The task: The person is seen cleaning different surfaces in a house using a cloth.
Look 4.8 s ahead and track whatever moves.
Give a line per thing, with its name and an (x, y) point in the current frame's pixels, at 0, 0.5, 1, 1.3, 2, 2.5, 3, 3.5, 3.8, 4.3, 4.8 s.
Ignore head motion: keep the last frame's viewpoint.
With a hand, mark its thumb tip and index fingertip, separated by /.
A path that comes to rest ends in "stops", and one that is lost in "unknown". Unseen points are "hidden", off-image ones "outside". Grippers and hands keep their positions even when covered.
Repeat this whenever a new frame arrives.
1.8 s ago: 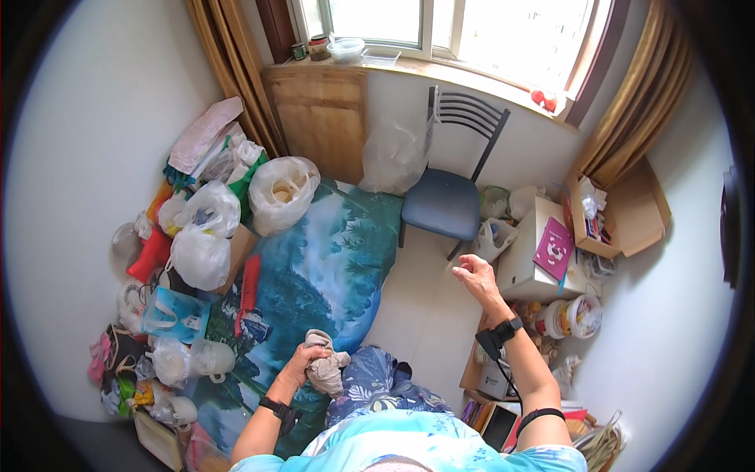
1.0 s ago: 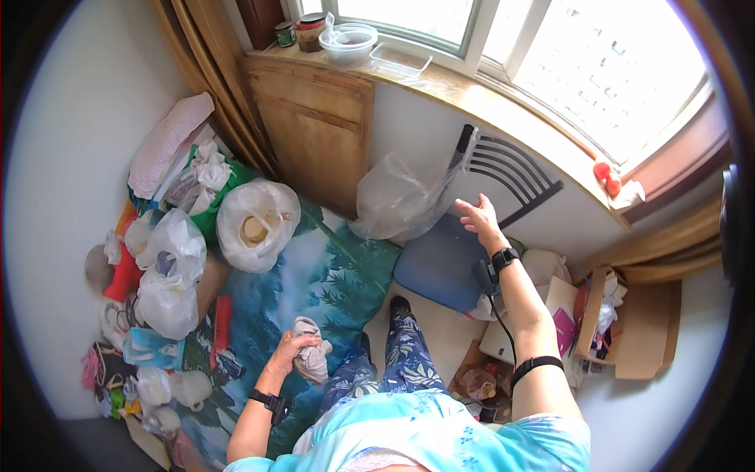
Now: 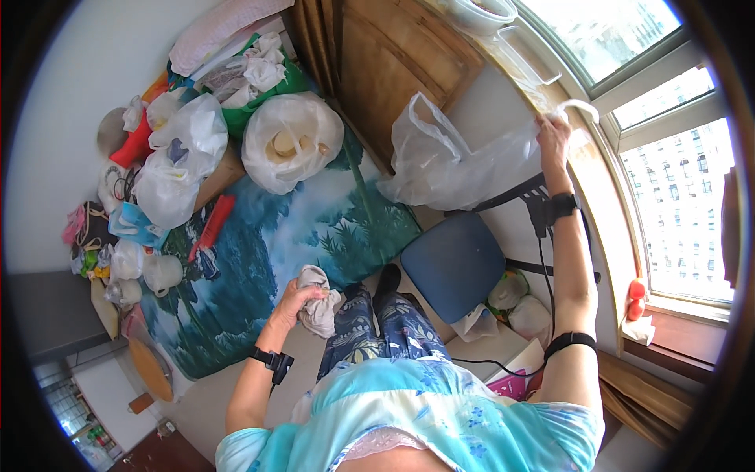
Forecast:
beige cleaning cloth: (319, 304) (302, 273) (360, 250) (349, 320) (331, 309) (368, 324) (476, 318) (489, 330) (467, 325) (422, 226) (323, 123)
large clear plastic bag: (454, 165) (392, 140) (403, 202) (428, 282) (400, 309) (430, 312) (510, 310) (520, 345) (497, 307) (447, 230) (386, 137)
left hand: (319, 291)/(323, 285) (298, 260)/(302, 232) (377, 247)/(403, 217) (359, 332)/(385, 326) (348, 299)/(371, 276) (388, 319)/(401, 312) (489, 323)/(495, 316) (500, 343)/(506, 340) (485, 332)/(518, 313) (430, 226)/(436, 215) (358, 123)/(363, 117)
right hand: (535, 116)/(533, 125) (471, 84)/(450, 102) (535, 139)/(512, 171) (446, 314)/(436, 262) (400, 319)/(392, 317) (397, 332)/(395, 324) (494, 341)/(495, 334) (513, 350)/(517, 344) (497, 321)/(498, 312) (469, 265)/(464, 250) (463, 229)/(462, 223)

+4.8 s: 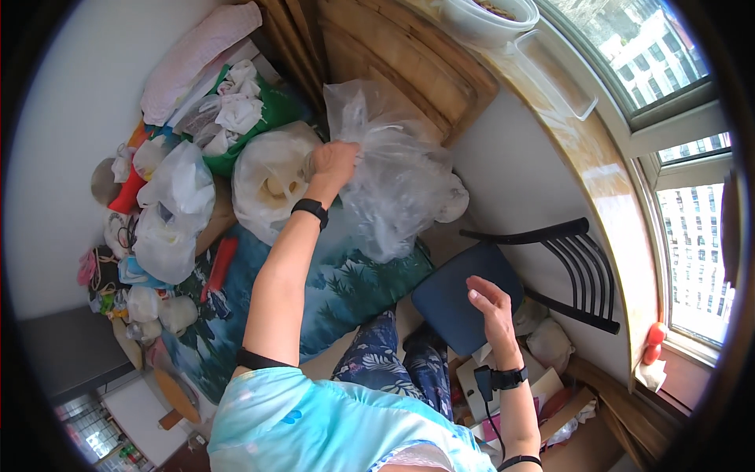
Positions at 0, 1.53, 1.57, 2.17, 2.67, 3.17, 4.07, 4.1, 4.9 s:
beige cleaning cloth: (311, 166) (409, 232) (423, 234) (542, 236) (492, 307) (413, 406) (306, 465) (302, 467) outside
black metal chair with blue seat: (472, 283) (475, 291) (477, 291) (483, 297) (472, 324) (444, 363) (368, 428) (364, 429) (303, 451)
left hand: (351, 162)/(357, 154) (423, 225)/(434, 212) (437, 227)/(447, 214) (561, 230)/(561, 202) (512, 295)/(522, 277) (428, 401)/(437, 390) (316, 462)/(315, 461) (311, 463)/(311, 463) outside
right hand: (472, 293)/(474, 277) (596, 320)/(605, 324) (597, 319)/(604, 324) (599, 319)/(609, 316) (583, 350)/(594, 344) (516, 425)/(525, 422) outside outside outside

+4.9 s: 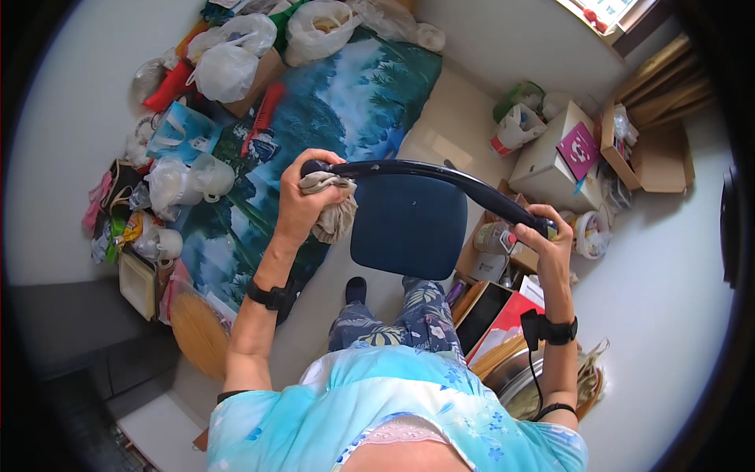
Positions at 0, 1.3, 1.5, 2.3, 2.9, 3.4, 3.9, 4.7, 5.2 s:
beige cleaning cloth: (334, 209) (240, 381) (234, 401) (232, 465) outside outside (186, 468) (186, 451) (224, 469)
black metal chair with blue seat: (409, 217) (321, 374) (307, 394) (272, 460) (255, 471) (227, 471) (211, 465) (206, 446) (206, 435)
left hand: (341, 190)/(338, 166) (246, 371)/(238, 363) (239, 395)/(231, 387) (235, 465)/(231, 463) outside outside (183, 465)/(178, 463) (181, 448)/(174, 443) (216, 462)/(219, 464)
right hand: (518, 227)/(524, 215) (376, 446)/(391, 439) (351, 466)/(364, 460) outside outside outside outside (210, 457)/(208, 451) (204, 445)/(204, 436)

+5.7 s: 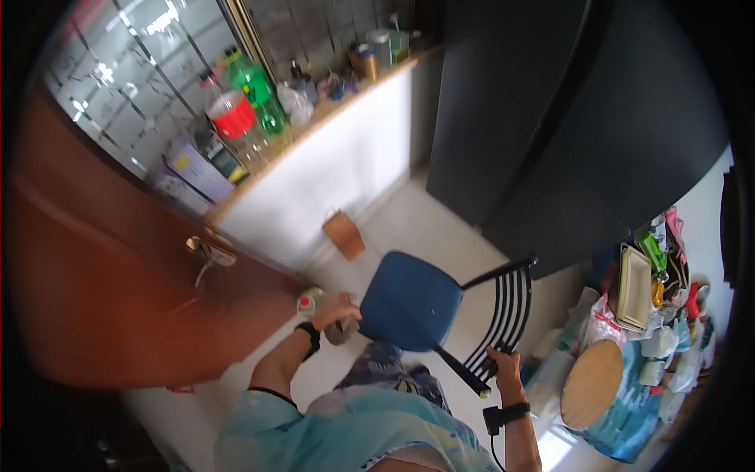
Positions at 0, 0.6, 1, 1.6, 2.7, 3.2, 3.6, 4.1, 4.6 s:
beige cleaning cloth: (342, 323) (314, 309) (302, 299) (292, 206) (284, 193) stops
black metal chair with blue seat: (421, 306) (411, 266) (413, 235) (421, 248) (433, 260) stops
left hand: (357, 316)/(351, 315) (329, 300)/(326, 293) (313, 289)/(311, 282) (298, 192)/(287, 175) (289, 171)/(282, 155) stops
right hand: (488, 349)/(490, 354) (486, 238)/(478, 249) (472, 239)/(472, 245) (493, 274)/(496, 274) (498, 316)/(512, 311) (507, 312)/(520, 309) (506, 314)/(519, 310) (502, 313)/(515, 310) (496, 314)/(510, 308)

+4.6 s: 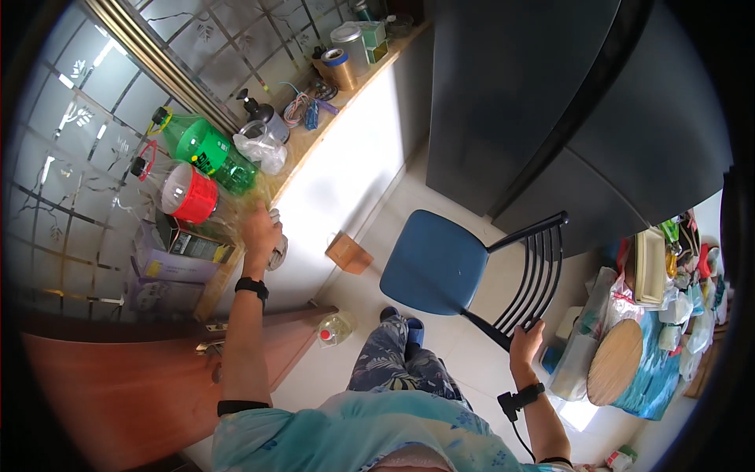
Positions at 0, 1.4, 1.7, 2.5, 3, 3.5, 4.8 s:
beige cleaning cloth: (276, 244) (271, 247) (276, 251) (264, 241) (270, 265) (284, 260) outside
left hand: (277, 221)/(264, 205) (276, 222)/(258, 202) (280, 224)/(263, 211) (279, 214)/(269, 206) (272, 241)/(263, 233) (285, 239)/(282, 235) unknown
right hand: (519, 329)/(532, 322) (510, 334)/(514, 337) (510, 339)/(516, 339) (508, 353)/(515, 354) (502, 373)/(510, 378) (515, 330)/(521, 340) outside

